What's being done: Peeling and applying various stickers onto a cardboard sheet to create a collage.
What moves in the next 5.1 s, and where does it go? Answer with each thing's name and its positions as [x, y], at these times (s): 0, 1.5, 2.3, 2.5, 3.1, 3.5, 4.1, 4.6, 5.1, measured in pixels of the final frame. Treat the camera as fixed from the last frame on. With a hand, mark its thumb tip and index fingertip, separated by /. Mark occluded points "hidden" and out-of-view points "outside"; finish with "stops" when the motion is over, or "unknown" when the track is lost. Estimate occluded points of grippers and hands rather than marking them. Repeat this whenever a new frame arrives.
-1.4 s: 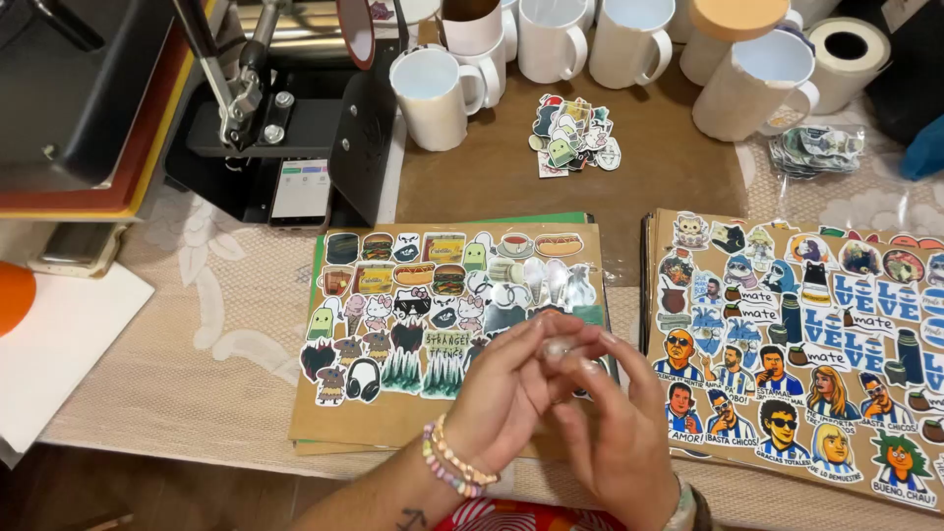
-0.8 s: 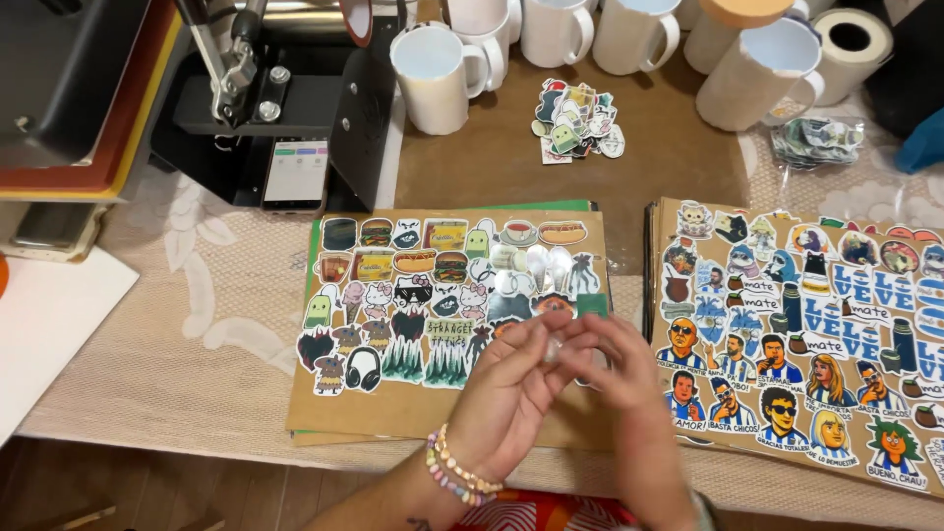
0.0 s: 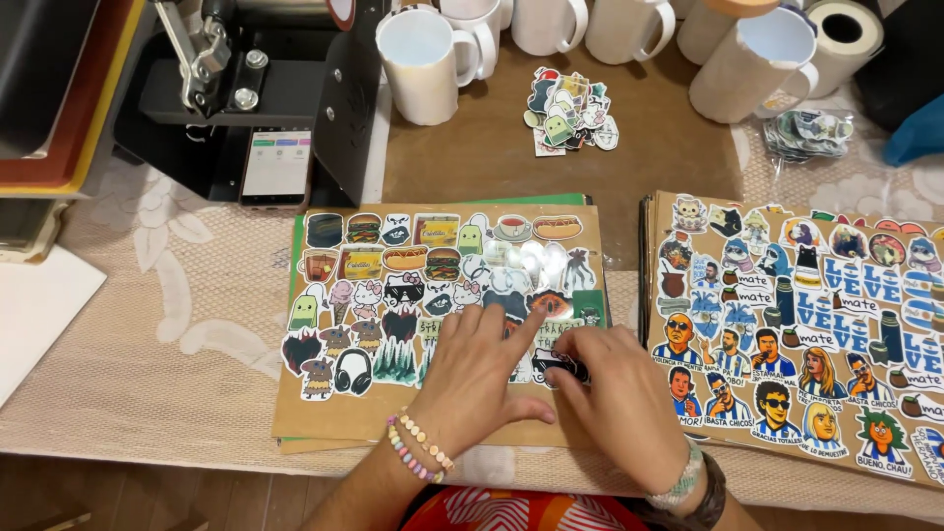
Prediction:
black and white cartoon sticker: [558, 364] [575, 360] [565, 353] [564, 359] [563, 363] [565, 366] [560, 355] [559, 355] [522, 308]
left hand: [557, 422]/[548, 304] [559, 372]/[574, 377] [556, 363]/[550, 399] [556, 367]/[548, 403] [564, 380]/[539, 410] [564, 380]/[535, 417] [555, 373]/[538, 404] [554, 366]/[535, 399] [514, 326]/[516, 329]
right hand: [551, 374]/[565, 353] [583, 380]/[576, 369] [570, 373]/[571, 360] [585, 365]/[575, 364] [583, 372]/[575, 366] [588, 370]/[577, 372] [571, 363]/[569, 352] [580, 348]/[570, 356] [551, 438]/[541, 379]

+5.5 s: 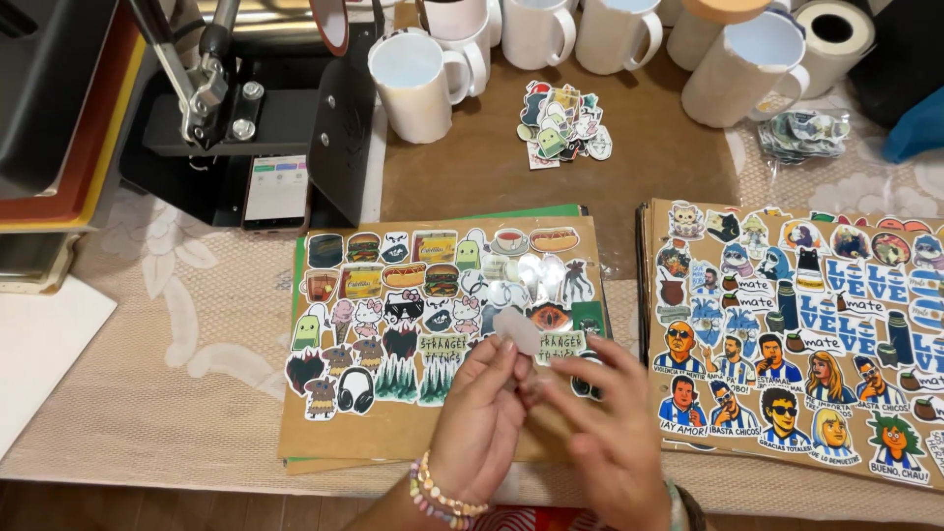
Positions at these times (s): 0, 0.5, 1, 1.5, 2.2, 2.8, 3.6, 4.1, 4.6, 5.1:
black and white cartoon sticker: [516, 330] [583, 173] [593, 147] stops
black headphones sticker: [588, 372] [588, 372] [588, 372] [588, 372] [588, 372] [585, 382] [539, 287] [543, 295] [540, 296] [519, 267]
small wad of clear tape: [527, 386] [530, 378] [534, 368] [538, 359] hidden hidden hidden hidden hidden [521, 315]
left hand: [512, 347]/[511, 359] [547, 386]/[565, 376] [530, 385]/[544, 378] [535, 364]/[548, 320] [577, 431]/[589, 314] [572, 430]/[582, 310] [536, 303]/[531, 340] [545, 316]/[517, 348] [543, 317]/[523, 352] [509, 274]/[527, 313]
right hand: [579, 438]/[542, 384] [582, 179]/[580, 175] [560, 159]/[573, 147] [543, 413]/[548, 351] [577, 391]/[592, 359] [584, 377]/[600, 383] [557, 313]/[550, 304] [558, 316]/[560, 306] [555, 312]/[554, 302] [563, 340]/[559, 311]

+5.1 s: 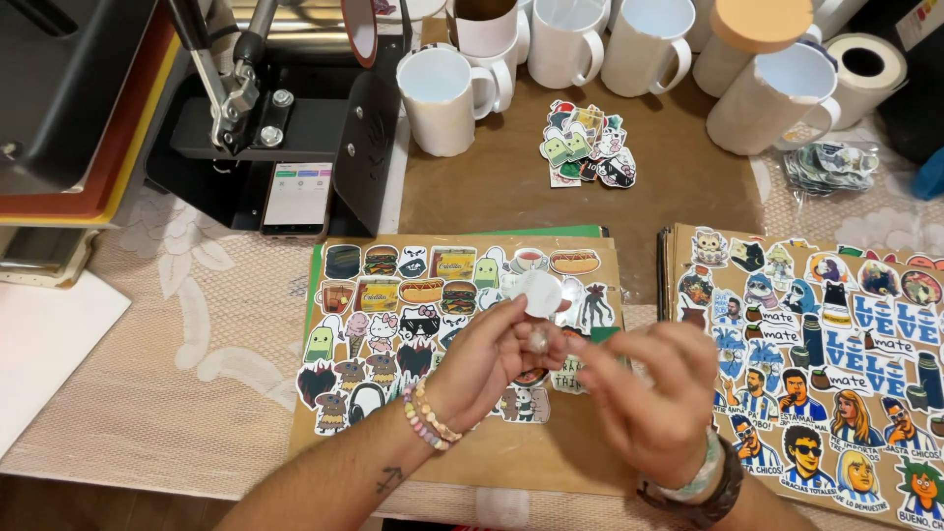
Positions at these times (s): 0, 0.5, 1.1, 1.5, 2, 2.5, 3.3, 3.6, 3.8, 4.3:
black headphones sticker: [538, 294] [539, 294] [579, 275] [596, 158] stops
cartoon bears sticker: [525, 404] [525, 404] [525, 404] [525, 404] [525, 404] [525, 404] [522, 420] [548, 453] [554, 435] [558, 418]
left hand: [526, 299]/[543, 339] [529, 301]/[548, 306] [550, 320]/[557, 332] [541, 302]/[553, 301] [483, 448]/[516, 342] [484, 450]/[517, 340] [482, 456]/[520, 343] [519, 393]/[526, 365] [535, 430]/[549, 437] [543, 423]/[554, 441]
right hand: [584, 372]/[580, 342] [515, 385]/[527, 332] [583, 286]/[591, 269] [580, 195]/[583, 155] [524, 423]/[524, 374] [525, 408]/[539, 404] [528, 424]/[539, 428] [579, 501]/[560, 477] [575, 480]/[558, 463] [561, 442]/[556, 433]

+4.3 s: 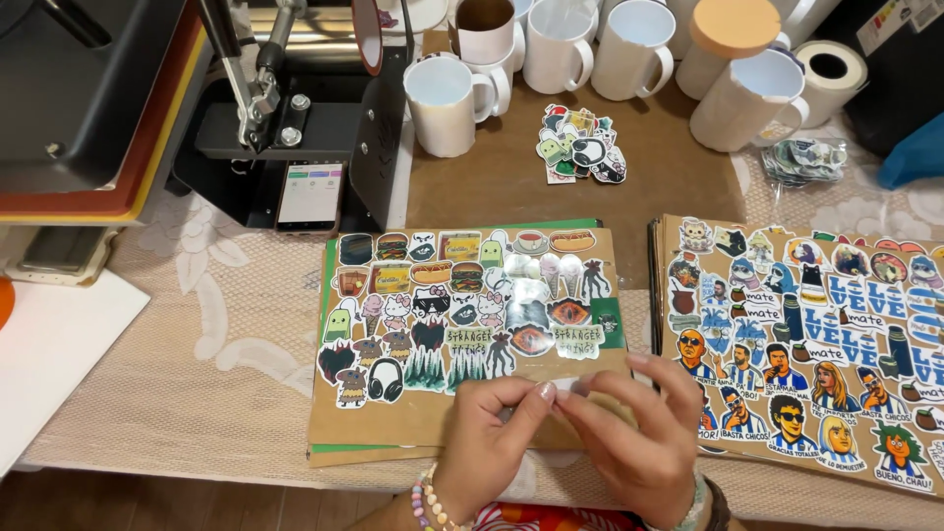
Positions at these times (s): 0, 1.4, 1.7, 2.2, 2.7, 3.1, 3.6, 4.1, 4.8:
cartoon bears sticker: [565, 389] [575, 154] stops
green forest sticker: [466, 369] [466, 369] [466, 369] [466, 369] [466, 369] [467, 365] [484, 384] [524, 378] [520, 341]
small wad of clear tape: hidden [561, 334] hidden hidden hidden hidden hidden hidden [504, 375]
left hand: [552, 391]/[562, 408] [540, 307]/[575, 295] [517, 338]/[537, 307] [460, 415]/[472, 326] [439, 384]/[464, 311] [440, 388]/[469, 324] [451, 337]/[457, 307] [510, 364]/[486, 414] [497, 341]/[514, 348]
right hand: [570, 405]/[565, 397] [562, 423]/[577, 354] [667, 370]/[636, 327] [489, 384]/[500, 326] [482, 383]/[486, 346] [477, 370]/[489, 367] [518, 390]/[505, 385] [530, 400]/[536, 382] [578, 458]/[566, 395]

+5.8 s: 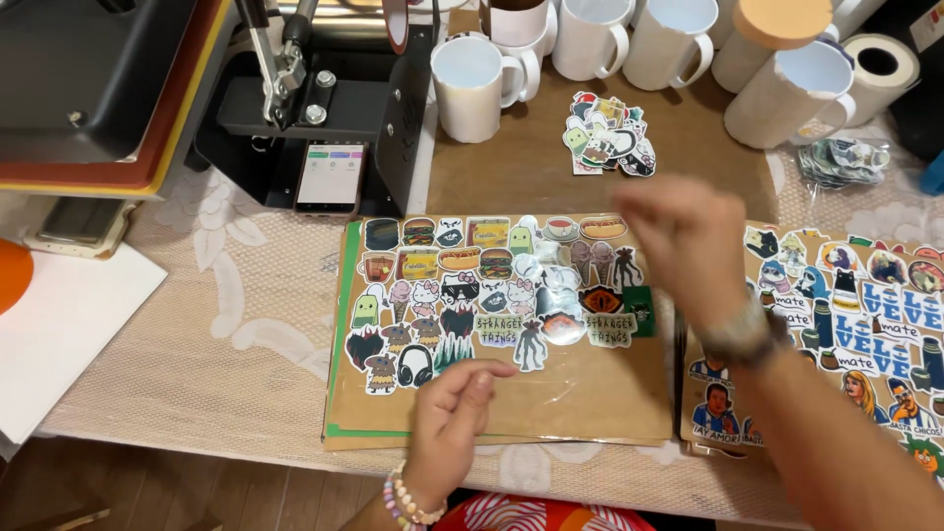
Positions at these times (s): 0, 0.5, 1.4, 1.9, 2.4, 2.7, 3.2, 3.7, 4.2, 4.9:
green forest sticker: [573, 247] [610, 159] stops
green forest sticker: [453, 354] [453, 354] [456, 367] [464, 378] [522, 420] [534, 409] [553, 407] [552, 397] [560, 396] [500, 320]
left hand: [487, 378]/[512, 373] [458, 410]/[440, 317] [461, 410]/[441, 312] [469, 420]/[456, 315] [515, 417]/[499, 436] [521, 408]/[505, 436] [538, 417]/[544, 417] [541, 403]/[548, 414] [549, 400]/[550, 420] [483, 337]/[496, 338]
right hand: [620, 207]/[611, 199] [467, 373]/[459, 327] [456, 367]/[473, 360] [464, 378]/[477, 375] [561, 459]/[541, 441] [609, 403]/[576, 398] [582, 412]/[569, 407] [573, 417]/[557, 393] [584, 391]/[573, 390] [575, 453]/[569, 393]

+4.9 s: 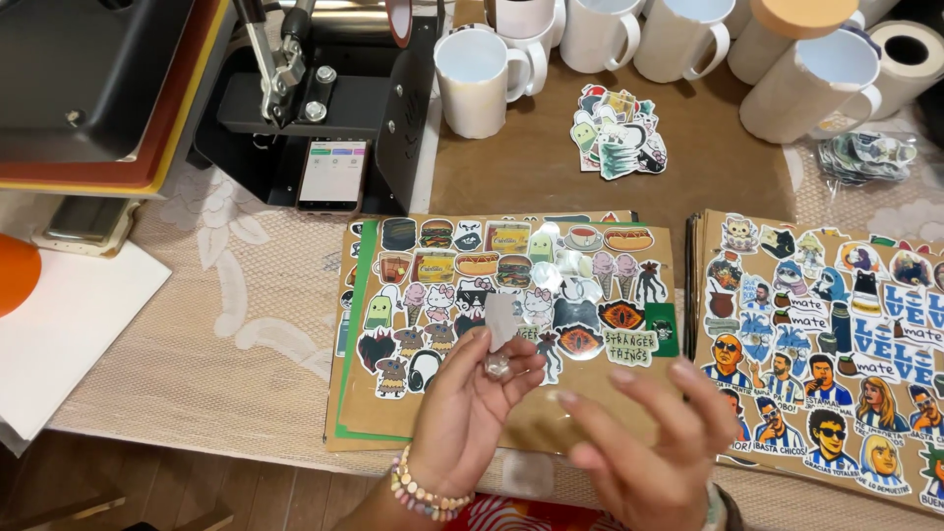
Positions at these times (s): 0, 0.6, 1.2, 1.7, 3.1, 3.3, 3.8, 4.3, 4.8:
green forest sticker: [503, 319] [530, 344] [621, 151] stops
black headphones sticker: [425, 370] [425, 370] [425, 370] [425, 370] [473, 415] [523, 414] [568, 401] [576, 398] [566, 393]
left hand: [486, 336]/[499, 337] [509, 353]/[516, 373] [367, 367]/[377, 342] [421, 424]/[403, 332] [403, 376]/[431, 386] [505, 394]/[475, 442] [559, 411]/[570, 424] [562, 397]/[556, 428] [550, 390]/[545, 417]
right hand: [578, 457]/[572, 396] [578, 397]/[587, 340] [617, 158]/[627, 148] [425, 391]/[413, 340] [495, 492]/[481, 435] [532, 436]/[519, 436] [580, 428]/[572, 413] [595, 403]/[577, 397] [644, 374]/[629, 380]

